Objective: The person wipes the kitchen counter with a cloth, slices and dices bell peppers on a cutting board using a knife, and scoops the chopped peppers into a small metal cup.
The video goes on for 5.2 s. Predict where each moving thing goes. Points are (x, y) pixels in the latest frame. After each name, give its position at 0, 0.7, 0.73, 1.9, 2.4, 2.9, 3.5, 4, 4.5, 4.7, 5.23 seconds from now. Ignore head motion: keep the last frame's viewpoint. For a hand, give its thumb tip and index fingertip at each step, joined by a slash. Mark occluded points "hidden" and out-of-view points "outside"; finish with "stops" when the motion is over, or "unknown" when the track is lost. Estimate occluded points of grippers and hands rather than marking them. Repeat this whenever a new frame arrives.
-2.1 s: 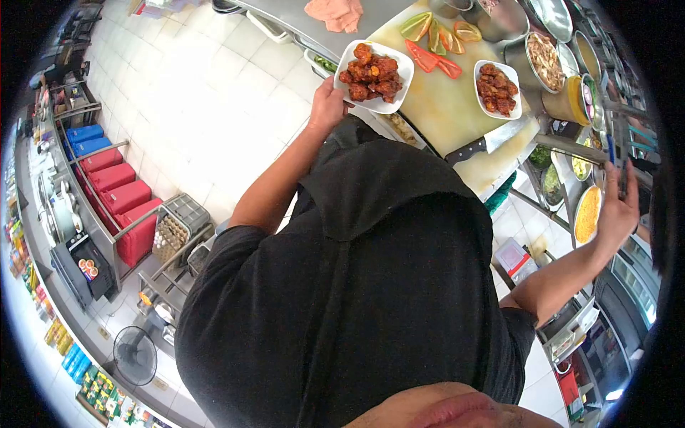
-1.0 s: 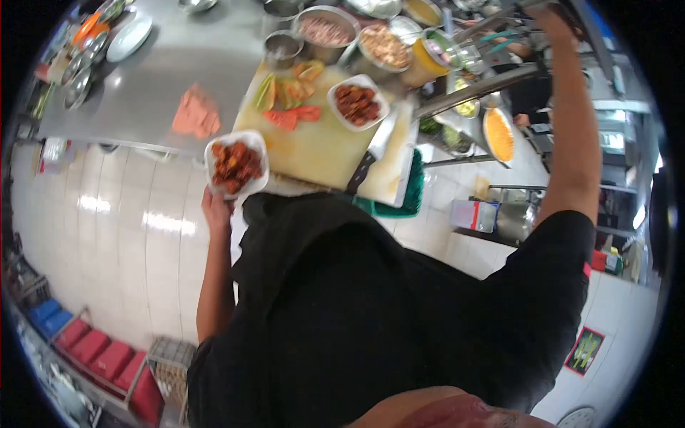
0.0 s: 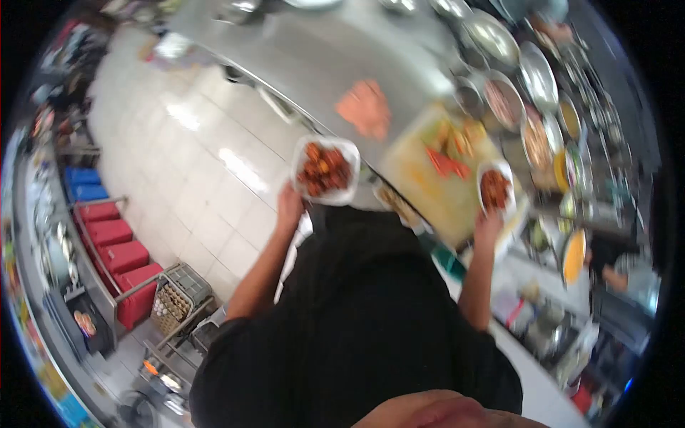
white square bowl of glazed fried chicken: (325, 170) (225, 172) (222, 171) (159, 91) (154, 48) (172, 30) (170, 18) outside outside outside outside
white square bowl of glazed fried chicken: (496, 188) (382, 53) (372, 45) outside outside outside outside outside outside outside outside
left hand: (297, 189)/(304, 186) (222, 203)/(224, 193) (219, 202)/(221, 192) (153, 117)/(158, 113) (147, 72)/(152, 68) (161, 53)/(165, 51) (160, 39)/(165, 36) (173, 10)/(179, 7) outside outside outside
right hand: (480, 212)/(485, 207) (399, 74)/(399, 69) (390, 63)/(390, 59) outside outside outside outside outside outside outside outside

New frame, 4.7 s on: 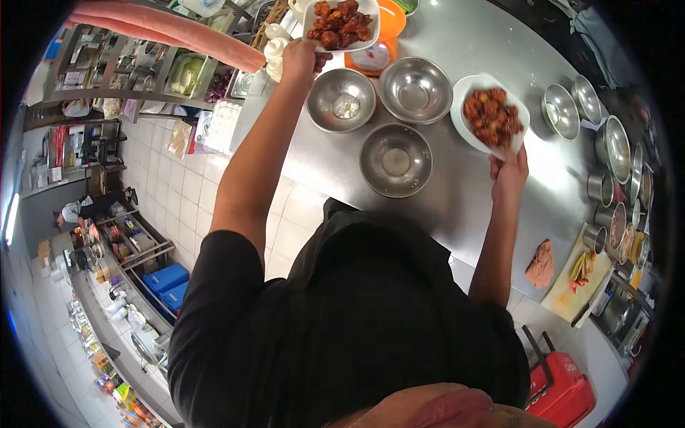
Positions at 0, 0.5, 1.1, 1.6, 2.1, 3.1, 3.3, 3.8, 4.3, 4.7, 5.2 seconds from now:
white square bowl of glazed fried chicken: (341, 24) (363, 24) (369, 27) (366, 19) (357, 24) (248, 146) (257, 134) (262, 133) stops
white square bowl of glazed fried chicken: (492, 117) (490, 158) (474, 146) (467, 143) (440, 142) (310, 149) (310, 140) stops
left hand: (312, 45)/(320, 45) (335, 34)/(344, 37) (326, 30)/(336, 35) (339, 33)/(346, 34) (326, 40)/(333, 35) (235, 159)/(235, 148) (241, 148)/(241, 134) (238, 171)/(238, 163) (444, 260)/(453, 247) (531, 269)/(543, 255) (549, 273)/(564, 264)
right hand: (508, 141)/(513, 133) (500, 183)/(504, 172) (488, 173)/(493, 159) (482, 173)/(486, 157) (465, 168)/(469, 147) (330, 164)/(337, 148) (327, 156)/(337, 143) (400, 233)/(404, 221) (524, 260)/(534, 249) (542, 300)/(551, 294) (579, 323)/(584, 325)

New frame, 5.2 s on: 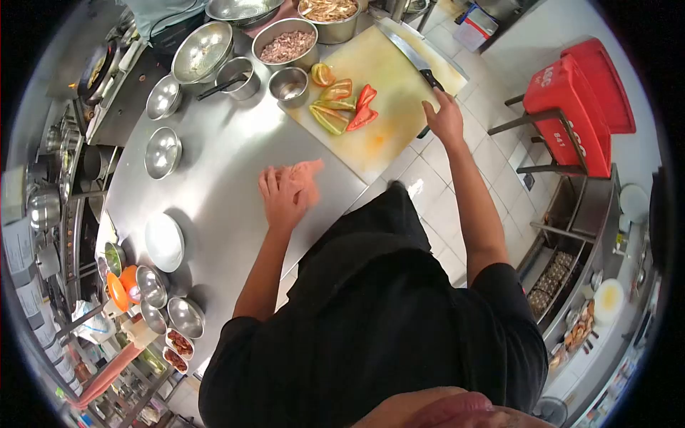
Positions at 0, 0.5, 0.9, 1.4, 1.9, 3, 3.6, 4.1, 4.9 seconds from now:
pink cloth: (299, 182) (304, 172) (300, 171) (297, 172) (288, 178) (306, 146) (408, 73) (398, 60) (445, 46)
black-handled chef's knife: (415, 62) (416, 60) (438, 57) (464, 67) (425, 100) (464, 67) (411, 50) (427, 83) (505, 88)
left hand: (301, 189)/(288, 167) (317, 170)/(289, 163) (310, 163)/(286, 161) (308, 165)/(290, 158) (281, 171)/(269, 171) (286, 140)/(295, 117) (408, 59)/(402, 50) (410, 54)/(400, 47) (459, 48)/(455, 44)
right hand: (426, 102)/(437, 88) (438, 94)/(434, 72) (452, 82)/(451, 70) (472, 95)/(472, 84) (459, 132)/(454, 114) (467, 73)/(468, 73) (434, 92)/(445, 75) (456, 123)/(459, 103) (519, 121)/(523, 111)

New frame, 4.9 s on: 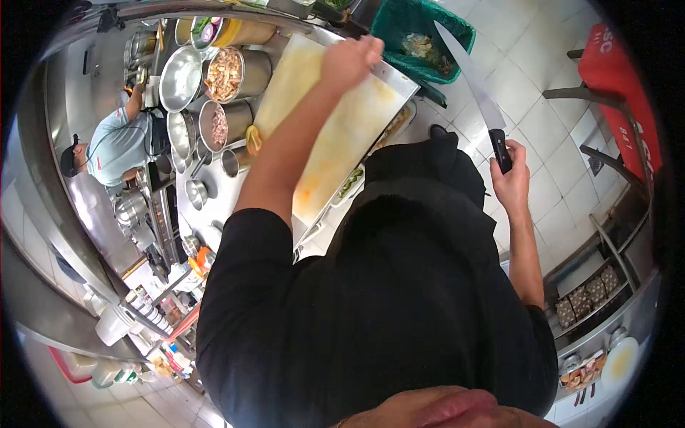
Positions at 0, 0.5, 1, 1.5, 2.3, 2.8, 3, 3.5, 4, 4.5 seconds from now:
pink cloth: (368, 49) (409, 101) (265, 220) (268, 229) stops
black-handled chef's knife: (481, 94) (488, 61) (334, 141) (320, 149) (348, 124) (328, 132) (326, 133) (325, 141) (317, 145) (312, 136)
red bell pepper piece: (291, 178) (291, 178) (291, 178) (296, 174) (327, 131) (321, 136) (322, 133) (326, 125) (323, 127) (320, 131)
left hand: (377, 55)/(372, 48) (408, 124)/(403, 92) (270, 227)/(254, 225) (292, 189)/(284, 183) (317, 142)/(309, 132) (316, 151)/(317, 141) (317, 148)/(320, 141) (317, 139)/(320, 136) (312, 143)/(316, 136) (309, 147)/(314, 140)
right hand: (493, 158)/(507, 140) (494, 147)/(505, 119) (368, 169)/(369, 154) (354, 177)/(352, 163) (379, 157)/(384, 147) (368, 150)/(350, 130) (372, 157)/(344, 132) (382, 168)/(346, 147) (372, 165)/(335, 147) (360, 149)/(324, 133)

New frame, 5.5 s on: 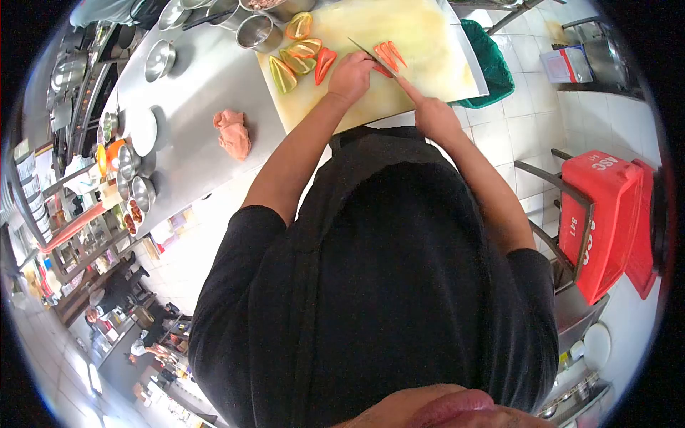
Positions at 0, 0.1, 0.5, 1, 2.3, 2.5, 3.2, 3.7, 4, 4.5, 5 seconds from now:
black-handled chef's knife: (384, 67) (381, 64) (382, 65) (372, 65) (391, 60) (392, 64) (385, 67) (375, 66) (381, 57) (390, 53) (400, 67)
red bell pepper piece: (382, 66) (381, 63) (378, 64) (375, 62) (386, 64) (388, 65) (379, 63) (383, 59) (380, 62) (380, 62) (401, 50)
left hand: (368, 69)/(375, 65) (368, 68)/(376, 66) (363, 67)/(367, 62) (362, 67)/(365, 66) (378, 63)/(379, 55) (381, 62)/(381, 56) (364, 66)/(366, 61) (365, 63)/(364, 62) (367, 65)/(366, 62) (373, 75)/(373, 63) (338, 68)/(339, 59)
right hand: (425, 114)/(402, 76) (419, 107)/(397, 71) (420, 111)/(399, 72) (415, 108)/(392, 72) (425, 105)/(407, 67) (428, 109)/(405, 72) (422, 113)/(402, 75) (403, 102)/(387, 65) (401, 86)/(392, 52) (402, 78)/(402, 43) (419, 97)/(410, 64)

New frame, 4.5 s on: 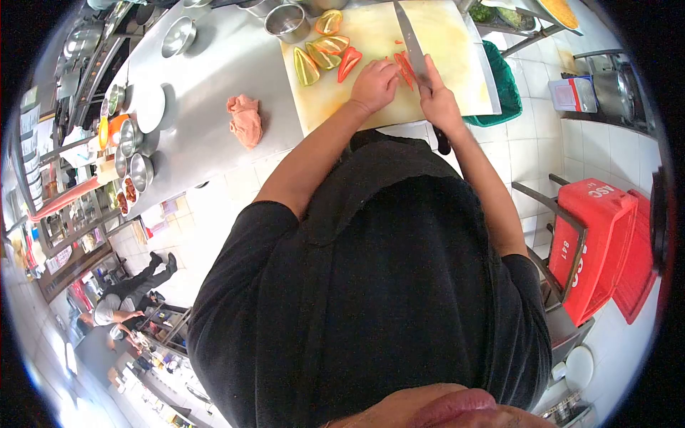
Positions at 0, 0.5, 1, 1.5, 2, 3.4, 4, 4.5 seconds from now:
black-handled chef's knife: (417, 61) (424, 76) (409, 82) (398, 80) (398, 84) (390, 77) (384, 73) (381, 77)
red bell pepper piece: (405, 68) (426, 60) (420, 62) stops
red bell pepper piece: (349, 63) (354, 55) (385, 70) (385, 73) (384, 72) (384, 74) (382, 76) (380, 79)
left hand: (397, 80)/(399, 69) (364, 68)/(365, 59) (375, 70)/(381, 60) (376, 73)/(381, 66) (374, 75)/(378, 73) (374, 77)/(378, 71) (372, 79)/(373, 73) (369, 79)/(373, 75)
right hand: (425, 86)/(431, 53) (437, 107)/(434, 75) (430, 119)/(423, 85) (430, 124)/(413, 86) (434, 128)/(411, 90) (429, 122)/(406, 89) (423, 112)/(400, 76) (418, 121)/(398, 86)

